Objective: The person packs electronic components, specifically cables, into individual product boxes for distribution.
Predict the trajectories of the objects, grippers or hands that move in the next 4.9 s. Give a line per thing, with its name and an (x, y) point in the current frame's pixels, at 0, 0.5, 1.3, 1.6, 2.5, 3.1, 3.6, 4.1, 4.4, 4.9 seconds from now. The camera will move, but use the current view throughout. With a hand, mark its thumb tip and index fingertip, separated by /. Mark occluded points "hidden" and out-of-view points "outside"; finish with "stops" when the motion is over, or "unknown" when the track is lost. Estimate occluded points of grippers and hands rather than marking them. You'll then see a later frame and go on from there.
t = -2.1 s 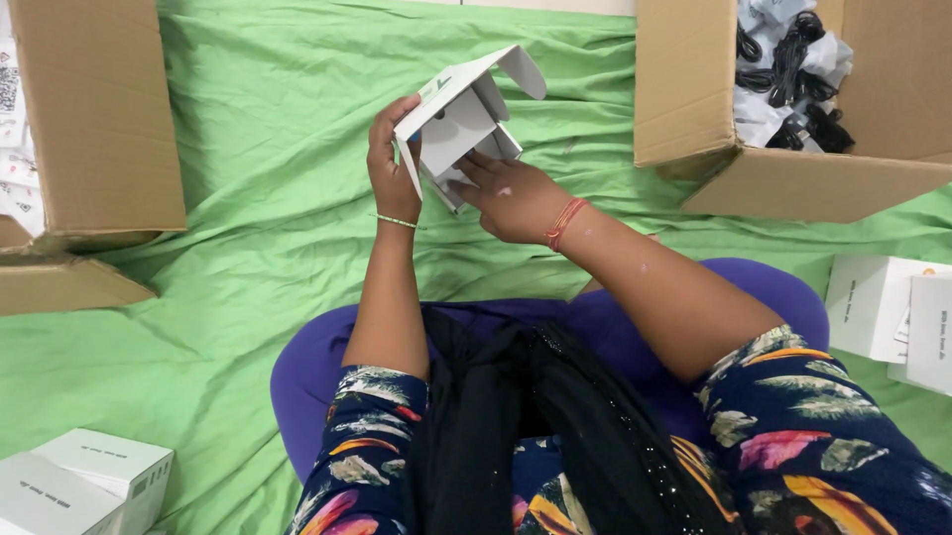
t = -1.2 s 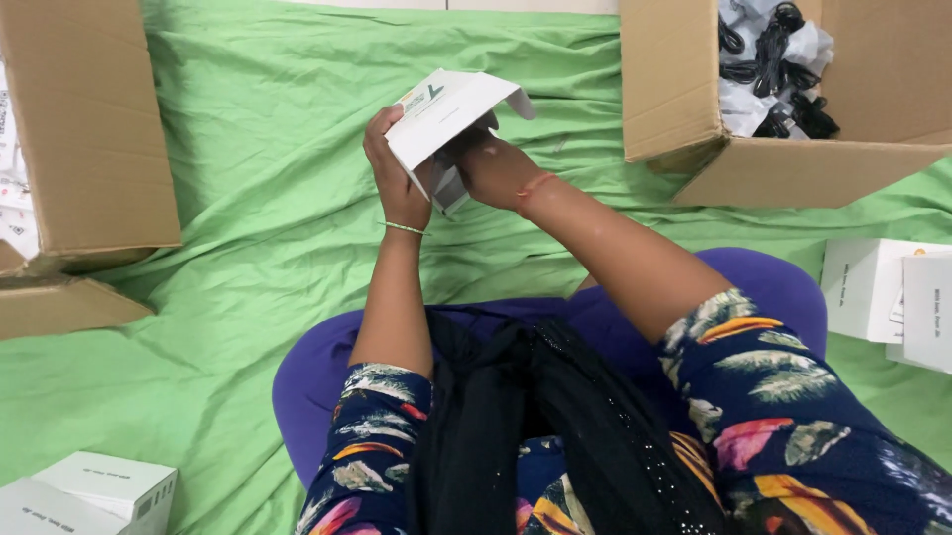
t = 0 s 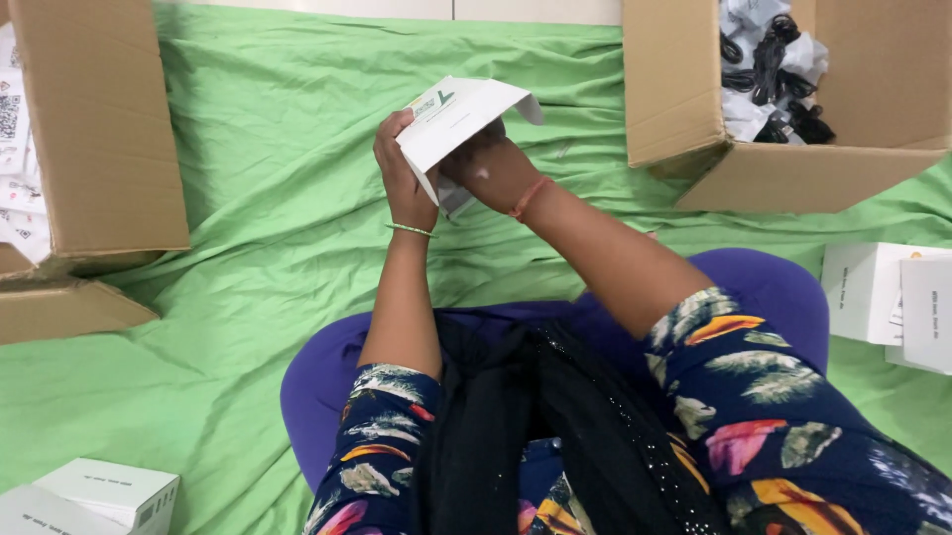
white product box: (458, 134) (458, 125) (459, 89) (459, 89) (470, 121) (486, 120) (495, 107) stops
black cable in plastic wrap: hidden (528, 144) outside hidden hidden hidden hidden hidden hidden hidden
left hand: (440, 146)/(407, 115) (472, 201)/(439, 113) outside outside (473, 179)/(429, 124) (466, 174)/(447, 104) (480, 156)/(427, 94) (485, 164)/(448, 105) stops
right hand: (456, 170)/(443, 160) (527, 156)/(525, 128) outside outside (513, 158)/(484, 90) (532, 103)/(516, 49) (536, 149)/(540, 152) (489, 133)/(476, 110) (467, 132)/(449, 112) (474, 155)/(454, 134)

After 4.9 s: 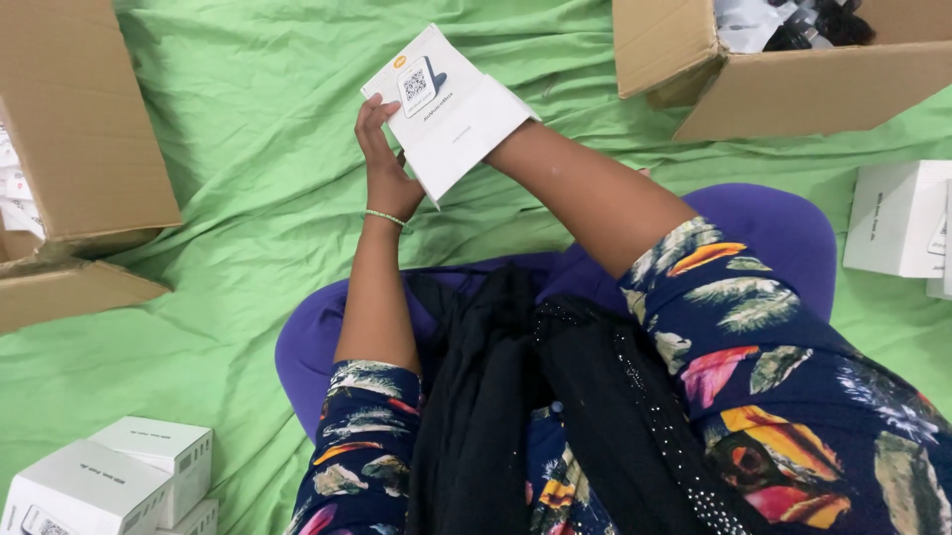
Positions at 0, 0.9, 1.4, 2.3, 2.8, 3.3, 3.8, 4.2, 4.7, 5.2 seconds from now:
white product box: (445, 110) (450, 125) (417, 108) (420, 81) (411, 81) (400, 85) (403, 96) (391, 111) (425, 48) outside
left hand: (451, 161)/(396, 106) (411, 174)/(424, 114) (353, 116)/(357, 91) (387, 107)/(355, 65) (367, 108)/(346, 73) (362, 119)/(339, 83) (378, 136)/(341, 58) (359, 132)/(325, 118) (394, 99)/(358, 88) outside
right hand: (434, 152)/(412, 131) (540, 178)/(504, 102) (460, 95)/(459, 106) (467, 67)/(462, 61) (469, 33)/(493, 91) (460, 65)/(473, 76) (456, 116)/(457, 31) (444, 81)/(465, 25) (451, 8)/(463, 0) outside

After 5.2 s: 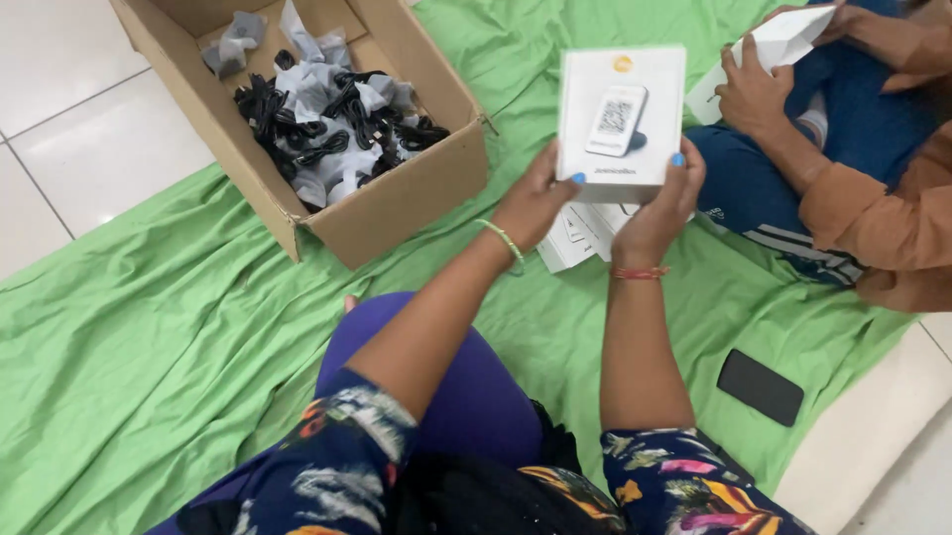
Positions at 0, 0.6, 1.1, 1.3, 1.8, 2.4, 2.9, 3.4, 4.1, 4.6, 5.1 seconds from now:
white product box: (620, 123) (257, 411) stops
white product box: outside outside outside outside outside outside (15, 463) (196, 348) (178, 345) (168, 335) (150, 341)
left hand: (578, 186)/(572, 134) (200, 217)/(146, 185) outside outside outside outside outside (109, 411)/(37, 393) (211, 403)/(92, 381) (186, 412)/(118, 364) (179, 413)/(90, 376)
right hand: (680, 161)/(676, 139) (239, 239)/(207, 184) outside outside outside outside outside/(12, 490) (146, 307)/(162, 291) (162, 341)/(200, 344) (150, 343)/(204, 339) (151, 326)/(166, 336)

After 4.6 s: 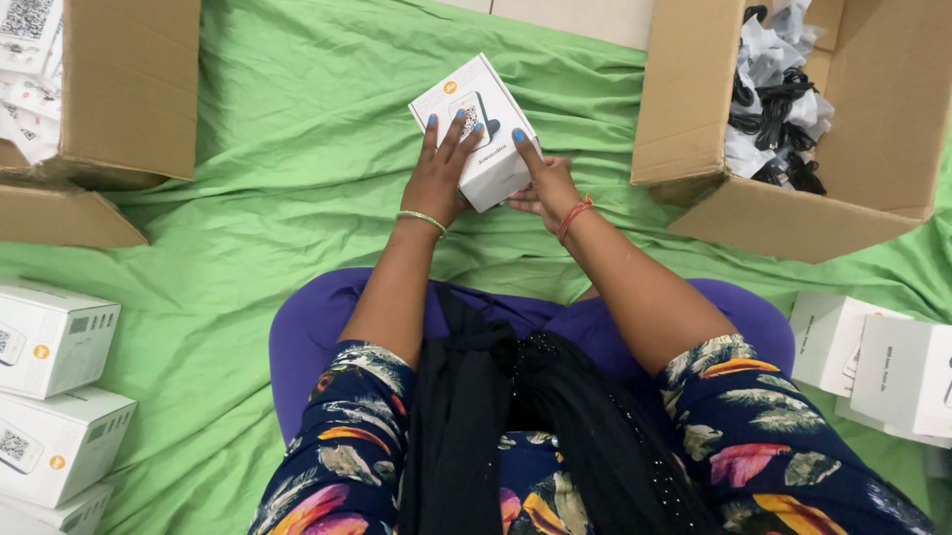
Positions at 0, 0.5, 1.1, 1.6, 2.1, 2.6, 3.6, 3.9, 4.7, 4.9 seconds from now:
white product box: (476, 131) (475, 126) (462, 121) (466, 131) (477, 127) (471, 127) (481, 131) (491, 143) (478, 128) (478, 128)
black cable in plastic wrap: hidden hidden hidden hidden hidden hidden (494, 166) (584, 172) outside hidden
left hand: (469, 207)/(481, 132) (477, 207)/(472, 126) (451, 148)/(454, 123) (430, 130)/(422, 114) (457, 159)/(454, 110) (456, 144)/(448, 112) (471, 151)/(452, 106) (465, 204)/(464, 123) outside (690, 11)/outside
right hand: (518, 138)/(524, 165) (552, 131)/(531, 143) (505, 179)/(480, 138) (490, 190)/(481, 181) (497, 160)/(475, 141) (447, 147)/(443, 115) (517, 176)/(498, 161) (603, 211)/(565, 168) (695, 3)/(731, 6) outside

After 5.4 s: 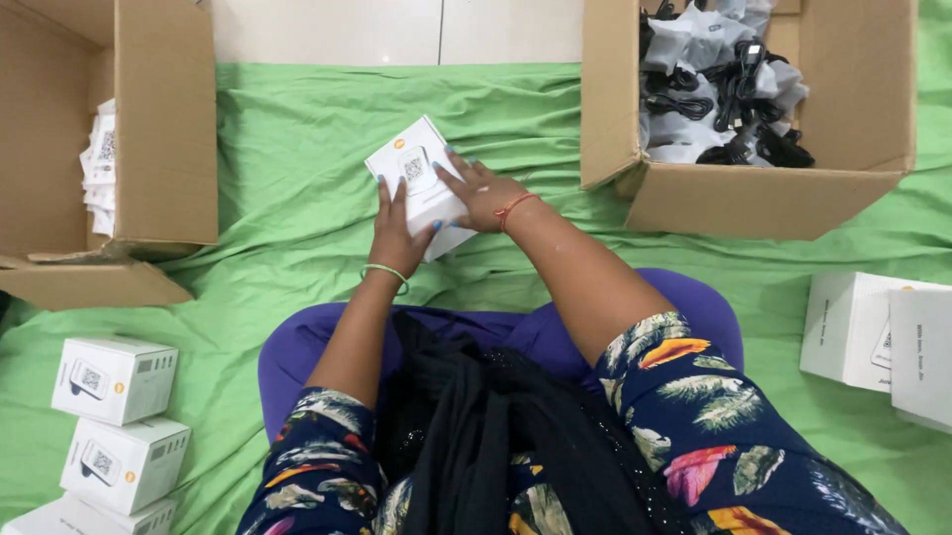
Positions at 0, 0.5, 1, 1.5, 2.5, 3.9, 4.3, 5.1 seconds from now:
white product box: (425, 184) (424, 188) (429, 183) (435, 171) (431, 180) (411, 188) (405, 184) (401, 171)
left hand: (431, 221)/(394, 178) (382, 204)/(379, 183) (436, 242)/(393, 165) (422, 222)/(375, 159) (425, 237)/(388, 177) (382, 208)/(360, 175) (377, 200)/(368, 173) (365, 195)/(359, 165)
right hand: (452, 223)/(430, 164) (448, 199)/(453, 143) (499, 132)/(483, 135) (461, 216)/(469, 215) (489, 216)/(458, 200) (446, 175)/(455, 171) (446, 185)/(447, 169) (454, 188)/(434, 123)

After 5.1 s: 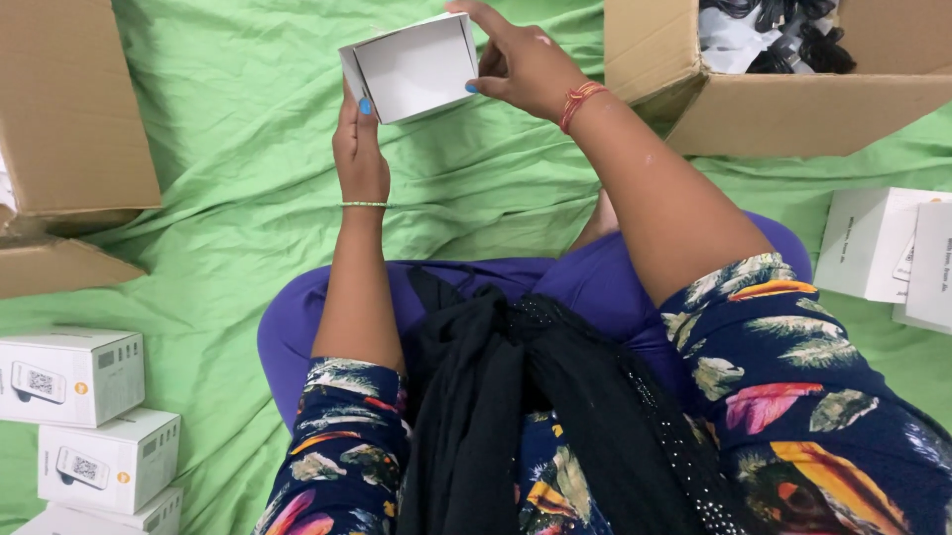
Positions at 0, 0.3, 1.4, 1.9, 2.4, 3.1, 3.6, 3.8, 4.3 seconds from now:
white product box: (412, 68) (408, 66) (413, 90) (413, 103) outside (951, 256) (951, 256) (951, 256) hidden
left hand: (367, 105)/(355, 68) (352, 94)/(341, 64) (361, 101)/(341, 72) (352, 98)/(360, 108) outside (943, 150)/outside (426, 106)/(410, 72) (227, 207)/(203, 186) outside
right hand: (473, 89)/(450, 2) (470, 90)/(457, 2) (449, 93)/(444, 51) (447, 59)/(440, 54) outside outside (441, 163)/(417, 89) (267, 248)/(216, 197) (100, 424)/(32, 387)

